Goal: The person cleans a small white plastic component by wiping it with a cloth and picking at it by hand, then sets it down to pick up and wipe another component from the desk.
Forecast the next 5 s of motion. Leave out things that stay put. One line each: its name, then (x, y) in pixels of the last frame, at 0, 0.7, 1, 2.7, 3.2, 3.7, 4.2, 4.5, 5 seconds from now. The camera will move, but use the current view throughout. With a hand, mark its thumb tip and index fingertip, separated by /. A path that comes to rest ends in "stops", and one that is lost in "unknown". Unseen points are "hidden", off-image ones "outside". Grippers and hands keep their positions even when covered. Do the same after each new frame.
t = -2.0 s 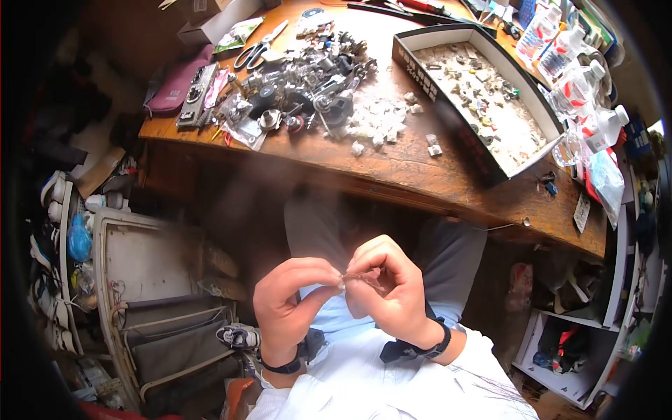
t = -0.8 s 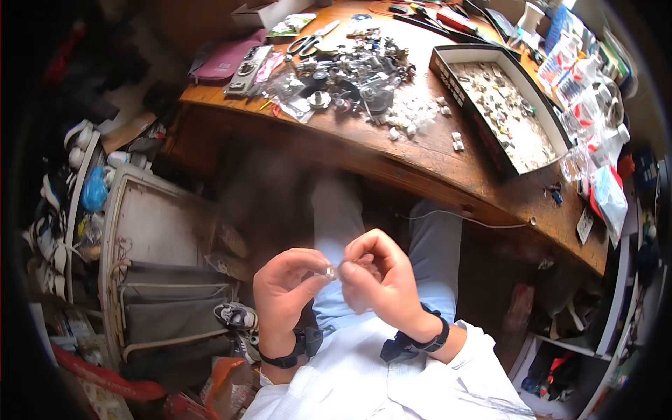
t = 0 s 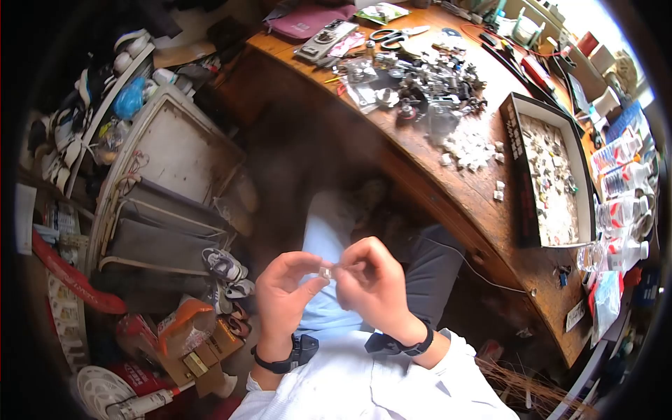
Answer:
small white plastic component: (326, 273) (263, 253) (268, 226) hidden hidden hidden hidden hidden hidden
small pinkish-brown cloth: (355, 275) (275, 248) (278, 227) hidden hidden hidden hidden hidden hidden
small black and metal part: hidden hidden hidden hidden (295, 168) (416, 163) (437, 148) (447, 146) (440, 148)
left hand: (327, 278)/(314, 258) (264, 254)/(256, 243) (269, 229)/(264, 220) unknown
right hand: (340, 268)/(348, 266) (274, 247)/(278, 239) (271, 229)/(275, 223) unknown

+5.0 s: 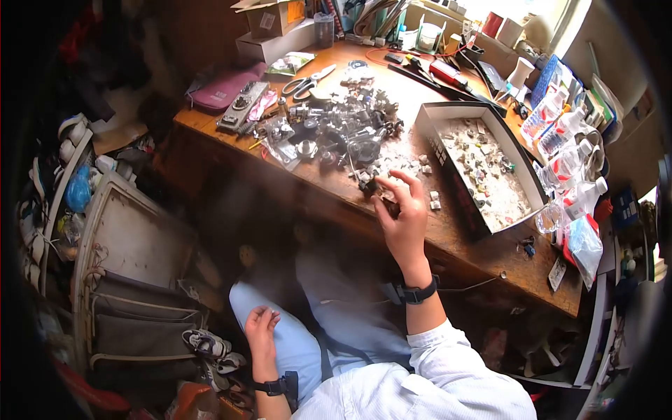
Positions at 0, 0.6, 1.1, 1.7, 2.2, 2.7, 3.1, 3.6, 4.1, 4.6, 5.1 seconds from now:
small white plastic component: hidden (275, 327) (271, 345) (277, 350) (273, 348) (274, 349) (273, 346) (266, 345) (264, 350) (255, 348) (252, 343)
small pinkish-brown cloth: hidden (316, 313) (298, 335) (297, 341) (297, 330) (294, 339) (294, 337) (284, 346) (281, 345) (276, 336) (278, 339)
left hand: (268, 311)/(267, 307) (272, 332)/(268, 314) (275, 352)/(262, 341) (278, 354)/(268, 344) (270, 353)/(266, 340) (277, 354)/(270, 344) (273, 346)/(266, 337) (267, 347)/(261, 335) (261, 351)/(258, 343) (250, 347)/(248, 341) (258, 343)/(256, 329)
right hand: (377, 200)/(379, 181) (309, 315)/(296, 287) (284, 341)/(281, 327) (285, 345)/(287, 331) (286, 333)/(289, 323) (279, 342)/(282, 335) (278, 341)/(281, 334) (273, 345)/(272, 342) (269, 345)/(271, 338) (269, 340)/(267, 330) (270, 322)/(271, 315)

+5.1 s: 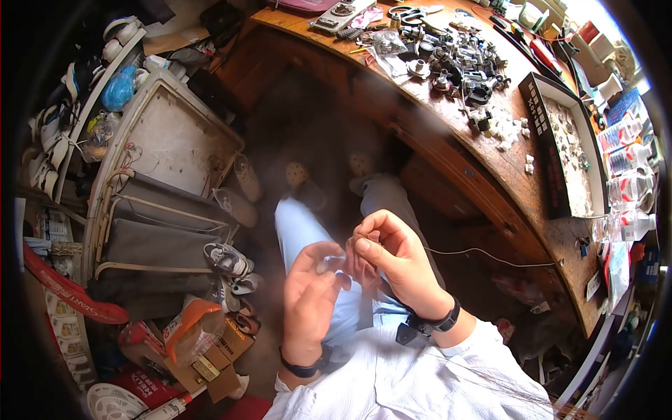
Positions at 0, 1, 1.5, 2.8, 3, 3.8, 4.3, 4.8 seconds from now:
small white plastic component: (323, 267) (319, 264) (317, 263) (326, 261) (330, 258) (338, 263) (341, 266) (345, 263)
small pinkish-brown cloth: (362, 267) (347, 241) (352, 246) (363, 277) (363, 276) (372, 263) stops
left hand: (332, 268)/(333, 250) (341, 268)/(329, 261) (327, 269)/(317, 233) (326, 263)/(328, 237) (330, 263)/(331, 241) (340, 270)/(333, 256) stops
right hand: (359, 243)/(359, 235) (359, 253)/(357, 245) (369, 241)/(366, 237) (358, 258)/(359, 255) (356, 260)/(358, 253) (349, 266)/(356, 256) (352, 270)/(358, 262) (356, 265)/(358, 258)

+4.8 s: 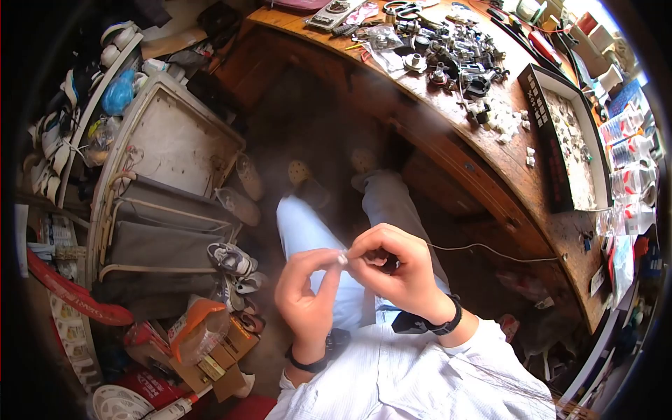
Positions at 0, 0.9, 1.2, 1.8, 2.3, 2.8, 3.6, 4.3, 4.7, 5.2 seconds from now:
small white plastic component: (342, 259) (344, 259) (343, 261) (336, 260) (343, 256) (348, 263) (329, 261) (343, 261) (337, 260) (348, 260)
right hand: (353, 262)/(355, 254) (355, 263)/(360, 254) (353, 261)/(359, 252) (354, 259)/(362, 251) (354, 257)/(359, 253) (356, 256)/(362, 250) (355, 259)/(362, 252) (356, 257)/(361, 250) (352, 259)/(354, 253) (363, 260)/(370, 250)

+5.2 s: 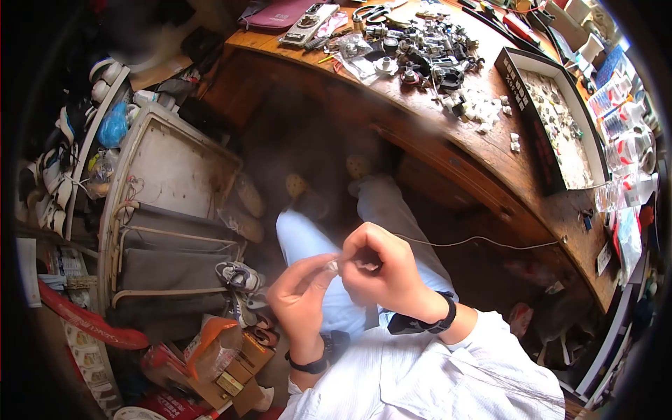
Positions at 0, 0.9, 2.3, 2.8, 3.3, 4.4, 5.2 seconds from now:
small pinkish-brown cloth: (366, 266) (362, 265) (351, 262) (348, 257) (351, 258) (348, 267) (348, 269)
left hand: (334, 270)/(327, 255) (332, 270)/(324, 257) (327, 267)/(314, 250) (329, 266)/(317, 253) (323, 268)/(316, 254) (331, 268)/(324, 259) (333, 268)/(331, 257)

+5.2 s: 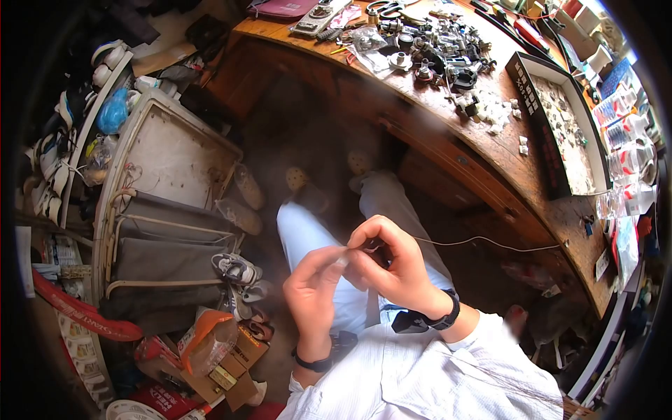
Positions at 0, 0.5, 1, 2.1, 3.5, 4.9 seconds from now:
small pinkish-brown cloth: (361, 265) (359, 267) (355, 262) (362, 263) hidden (428, 260)
small white plastic component: (523, 141) (523, 141) (523, 141) (523, 141) (523, 141) (390, 236)
left hand: (343, 263)/(341, 252) (336, 264)/(335, 252) (331, 262)/(326, 251) (333, 265)/(326, 254) (386, 235)/(385, 242) (378, 256)/(380, 228)
right hand: (354, 251)/(359, 245) (351, 254)/(354, 245) (350, 255)/(352, 247) (345, 274)/(337, 249) (498, 127)/(507, 119) (399, 247)/(405, 207)

